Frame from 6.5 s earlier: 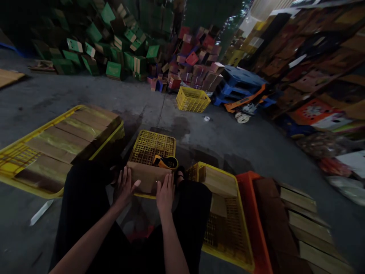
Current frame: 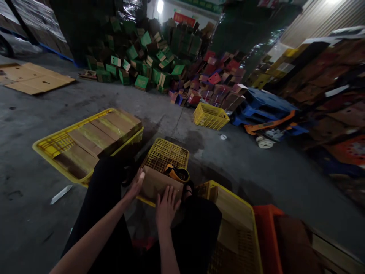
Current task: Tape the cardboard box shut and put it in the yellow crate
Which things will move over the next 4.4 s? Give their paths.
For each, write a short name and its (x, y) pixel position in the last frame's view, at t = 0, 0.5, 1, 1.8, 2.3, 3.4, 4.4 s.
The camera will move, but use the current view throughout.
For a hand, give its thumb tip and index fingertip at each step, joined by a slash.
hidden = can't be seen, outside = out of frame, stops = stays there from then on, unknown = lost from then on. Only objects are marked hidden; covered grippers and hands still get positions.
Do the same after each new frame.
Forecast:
left hand: (142, 172)/(143, 169) (131, 167)/(142, 168) (148, 179)/(147, 171) (172, 205)/(176, 191) (169, 203)/(174, 191) (141, 177)/(143, 176) (139, 180)/(138, 176)
right hand: (159, 194)/(168, 186) (139, 183)/(139, 172) (155, 188)/(159, 178) (184, 191)/(182, 188) (184, 191)/(179, 186) (137, 192)/(139, 179) unknown

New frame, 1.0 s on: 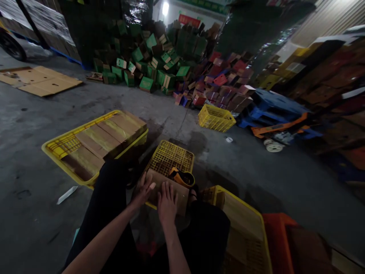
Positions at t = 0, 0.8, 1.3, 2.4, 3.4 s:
left hand: (153, 184)/(152, 175) (178, 212)/(182, 197) (175, 209)/(180, 197) (146, 181)/(148, 180) (144, 184)/(143, 181)
right hand: (161, 193)/(164, 183) (190, 198)/(188, 194) (190, 197)/(185, 192) (142, 196)/(144, 183) unknown

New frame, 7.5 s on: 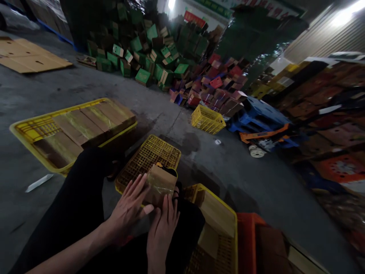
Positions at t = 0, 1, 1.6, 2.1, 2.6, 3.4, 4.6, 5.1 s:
brown cardboard box: (160, 188) (159, 184) (162, 184) (160, 179) (159, 182) (161, 186) (163, 186) (146, 178)
left hand: (150, 205)/(153, 185) (153, 195)/(161, 186) (156, 189)/(156, 169) (169, 197)/(173, 175) (166, 195)/(170, 175) (154, 209)/(159, 187) (149, 198)/(150, 177) (159, 200)/(163, 189)
right hand: (158, 209)/(165, 195) (160, 198)/(168, 183) (165, 197)/(178, 186) (154, 187)/(158, 174) (162, 190)/(172, 177) (155, 202)/(164, 188) unknown

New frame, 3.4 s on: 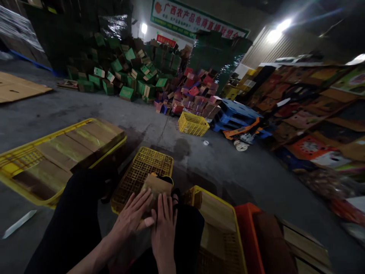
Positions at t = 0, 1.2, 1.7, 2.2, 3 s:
brown cardboard box: (156, 193) (158, 193) (141, 190) (140, 192) (143, 189)
left hand: (152, 218)/(154, 195) (145, 208)/(144, 187) (156, 209)/(159, 197) (148, 201)/(147, 188) (134, 187)/(128, 176)

